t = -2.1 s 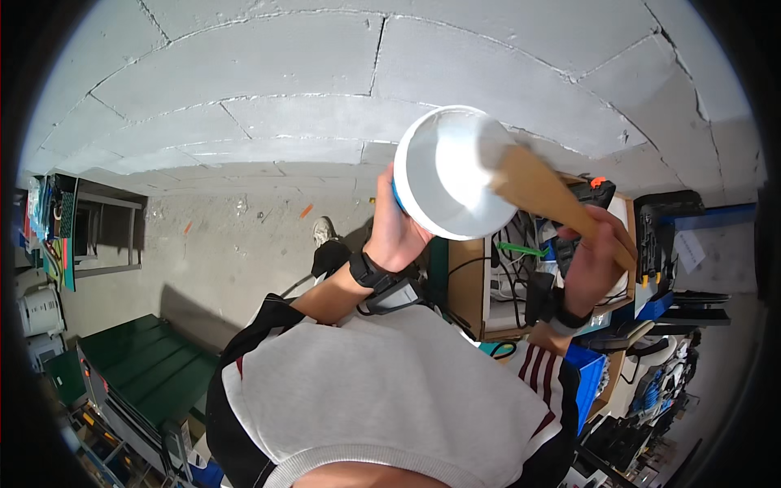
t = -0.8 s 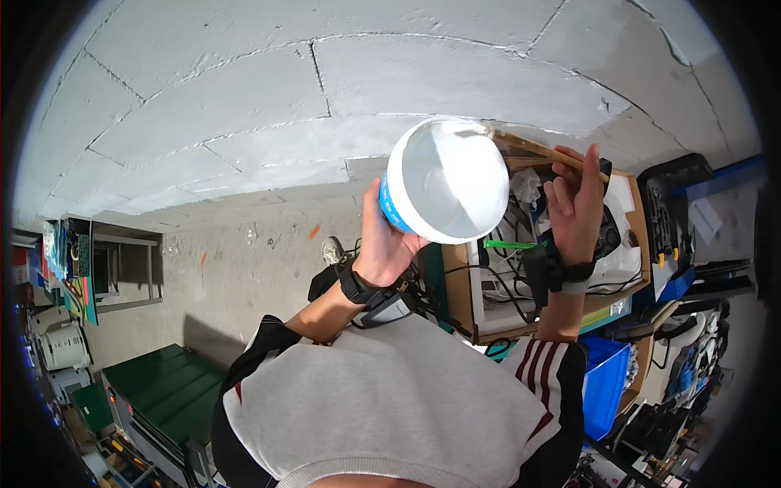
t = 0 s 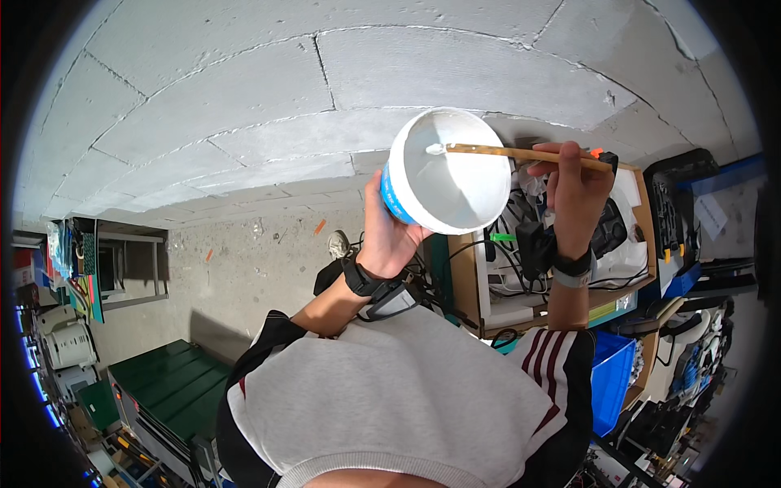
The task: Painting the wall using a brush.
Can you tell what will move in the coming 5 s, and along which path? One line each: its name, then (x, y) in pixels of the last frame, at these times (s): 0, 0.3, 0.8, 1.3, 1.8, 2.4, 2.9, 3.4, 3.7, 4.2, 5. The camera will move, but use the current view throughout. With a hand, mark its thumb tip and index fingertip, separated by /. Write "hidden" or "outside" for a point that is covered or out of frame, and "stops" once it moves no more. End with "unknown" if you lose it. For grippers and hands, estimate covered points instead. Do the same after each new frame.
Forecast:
white paint tub with blue label: (447, 171) (444, 168) (428, 172) (419, 169) (426, 173) (430, 170) (434, 165) (428, 163) (424, 167) (426, 172) (418, 174)
wooden-handled paintbrush: (519, 154) (525, 147) (622, 99) (649, 67) (647, 66) (665, 75) (647, 56) (655, 71) (659, 76) (643, 59) (664, 74)
right hand: (561, 139)/(538, 146) (596, 134)/(557, 147) (652, 157)/(639, 133) (669, 113)/(657, 90) (670, 108)/(655, 86) (685, 115)/(673, 96) (675, 103)/(660, 81) (672, 109)/(661, 89) (675, 116)/(665, 96) (668, 102)/(658, 84) (677, 108)/(670, 90)

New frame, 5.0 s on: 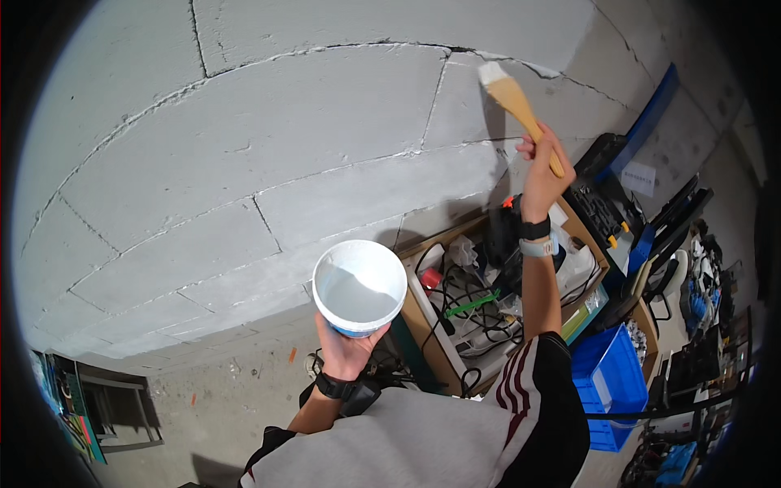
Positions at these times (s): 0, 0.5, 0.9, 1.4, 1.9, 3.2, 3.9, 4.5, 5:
white paint tub with blue label: (359, 288) (365, 288) (368, 286) (368, 282) (374, 284) (373, 298) (357, 310) (360, 303) (353, 302)
wooden-handled paintbrush: (522, 113) (509, 114) (522, 126) (482, 140) (488, 140) (497, 121) (514, 125) (534, 119) (523, 122)
left hand: (320, 302)/(355, 286) (327, 300)/(363, 287) (329, 299)/(362, 284) (328, 295)/(362, 279) (332, 293)/(366, 279) (331, 310)/(365, 293) (317, 328)/(351, 307) (318, 326)/(348, 304) (312, 329)/(341, 307)
right hand: (542, 135)/(532, 122) (535, 136)/(523, 123) (538, 150)/(531, 138) (482, 166)/(484, 140) (493, 166)/(493, 143) (501, 152)/(502, 132) (519, 147)/(512, 129) (549, 141)/(537, 126) (531, 144)/(521, 128)

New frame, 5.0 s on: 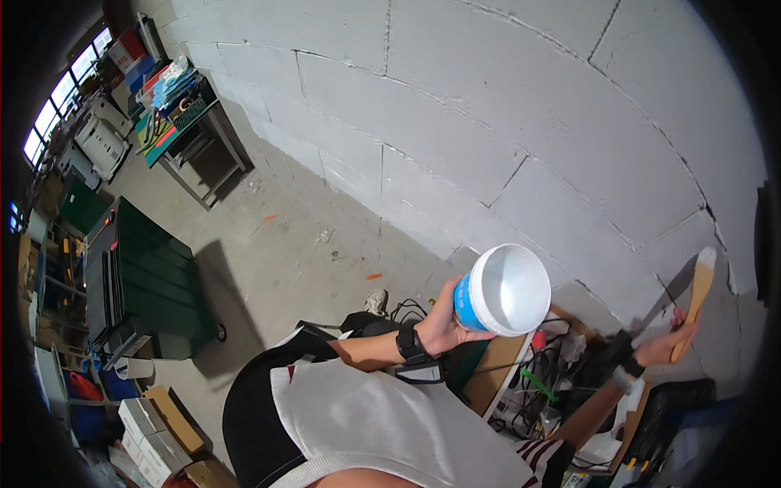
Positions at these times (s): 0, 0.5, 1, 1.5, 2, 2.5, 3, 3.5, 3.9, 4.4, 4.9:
white paint tub with blue label: (503, 292) (499, 308) (488, 306) (499, 307) (487, 305) (488, 306) (499, 306) (497, 291) (481, 289) (495, 338) (503, 437)
wooden-handled paintbrush: (697, 300) (692, 297) (691, 291) (697, 291) (699, 289) (686, 294) (657, 316) (592, 398) outside outside outside
left hand: (458, 276)/(488, 285) (454, 290)/(484, 300) (448, 290)/(483, 302) (465, 287)/(500, 297) (468, 296)/(497, 313) (471, 297)/(496, 314) (486, 297)/(506, 322) (486, 273)/(494, 300) (475, 268)/(482, 303) (491, 320)/(493, 353) (496, 428)/(494, 445)
right hand: (688, 319)/(691, 303) (684, 317)/(687, 302) (686, 313)/(688, 297) (691, 319)/(694, 302) (695, 318)/(697, 300) (684, 320)/(687, 302) (656, 336)/(658, 321) (587, 432)/(593, 417) outside outside outside

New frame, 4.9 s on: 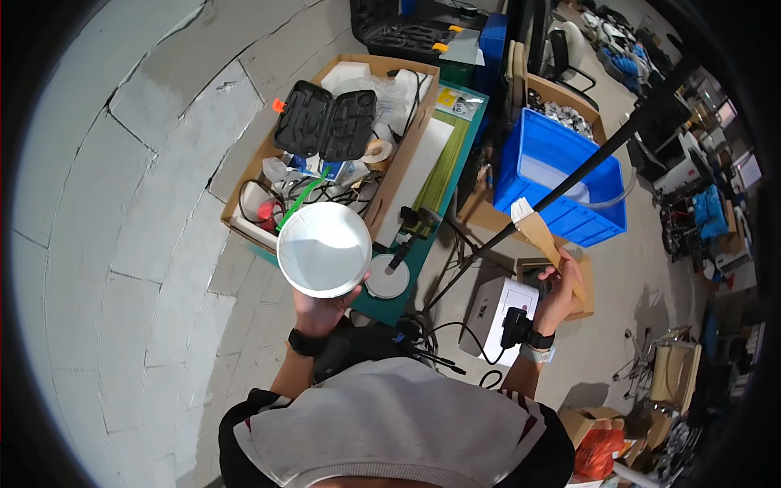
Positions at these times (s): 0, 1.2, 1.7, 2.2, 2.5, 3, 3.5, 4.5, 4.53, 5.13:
white paint tub with blue label: (323, 250) (347, 263) (326, 263) (372, 291) (360, 304) (331, 227) (332, 208) (327, 205) (325, 205) (326, 194)
wooden-handled paintbrush: (549, 248) (469, 168) (474, 164) (510, 166) (490, 170) (483, 166) (487, 166) (371, 141) (364, 141) (318, 155)
left hand: (306, 264)/(341, 253) (316, 269)/(341, 260) (318, 278)/(338, 262) (358, 319)/(373, 282) (351, 330)/(362, 291) (303, 255)/(323, 220) (305, 234)/(328, 205) (303, 240)/(320, 206) (302, 239)/(321, 205) (298, 227)/(310, 200)
right hand: (572, 262)/(559, 249) (492, 168)/(484, 168) (496, 161)/(484, 161) (533, 162)/(517, 158) (514, 162)/(497, 160) (514, 159)/(496, 157) (513, 162)/(499, 158) (407, 113)/(389, 121) (396, 110)/(380, 121) (303, 147)/(315, 152)

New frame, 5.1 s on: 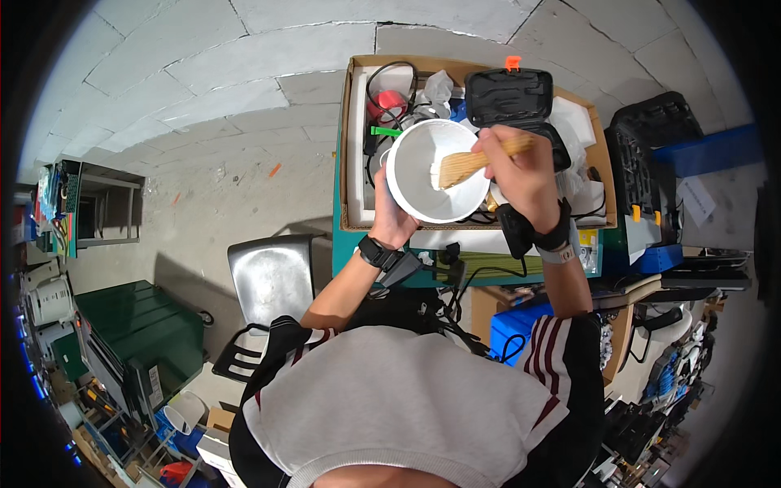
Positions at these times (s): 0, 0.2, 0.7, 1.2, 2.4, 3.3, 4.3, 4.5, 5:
white paint tub with blue label: (437, 171) (432, 171) (427, 163) (432, 154) (412, 165) hidden (406, 166) stops
wooden-handled paintbrush: (478, 160) (471, 161) (479, 155) (508, 147) outside outside outside outside outside
right hand: (482, 136)/(481, 152) (468, 139)/(474, 151) (496, 137)/(486, 147) (553, 137)/(533, 140) outside outside outside outside outside

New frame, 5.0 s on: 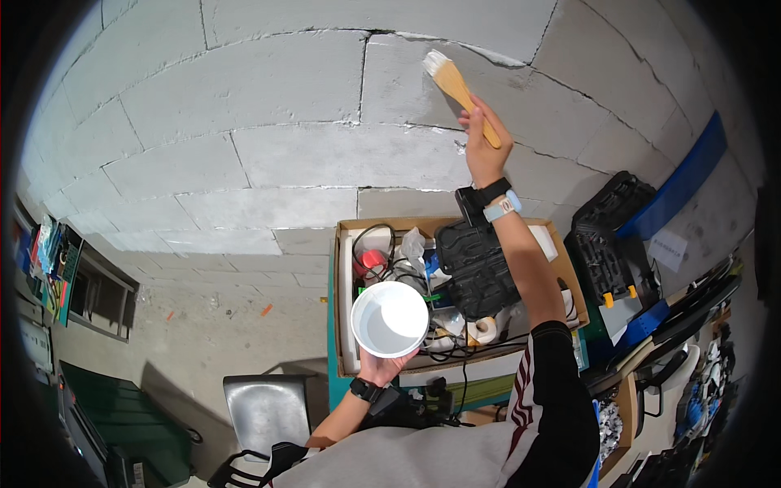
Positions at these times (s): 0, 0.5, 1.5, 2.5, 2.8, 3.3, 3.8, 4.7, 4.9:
white paint tub with blue label: (389, 320) (389, 317) (386, 319) (349, 369) (341, 347) (381, 308) (373, 328) (361, 341) hidden
wooden-handled paintbrush: (463, 95) (507, 128) (507, 208) (334, 398) (363, 356) (441, 273) (470, 125) (462, 121) (479, 133)
left hand: (369, 324)/(399, 316) (367, 321)/(399, 314) (358, 326)/(390, 313) (289, 365)/(334, 349) (288, 356)/(331, 338) (329, 325)/(370, 309) (338, 335)/(364, 320) (335, 347)/(356, 333) unknown
right hand: (476, 110)/(472, 98) (517, 137)/(512, 129) (540, 217)/(522, 207) (323, 377)/(339, 383) (398, 327)/(384, 337) (490, 254)/(477, 261) (498, 135)/(483, 127) (474, 132)/(471, 122) (491, 142)/(488, 131)

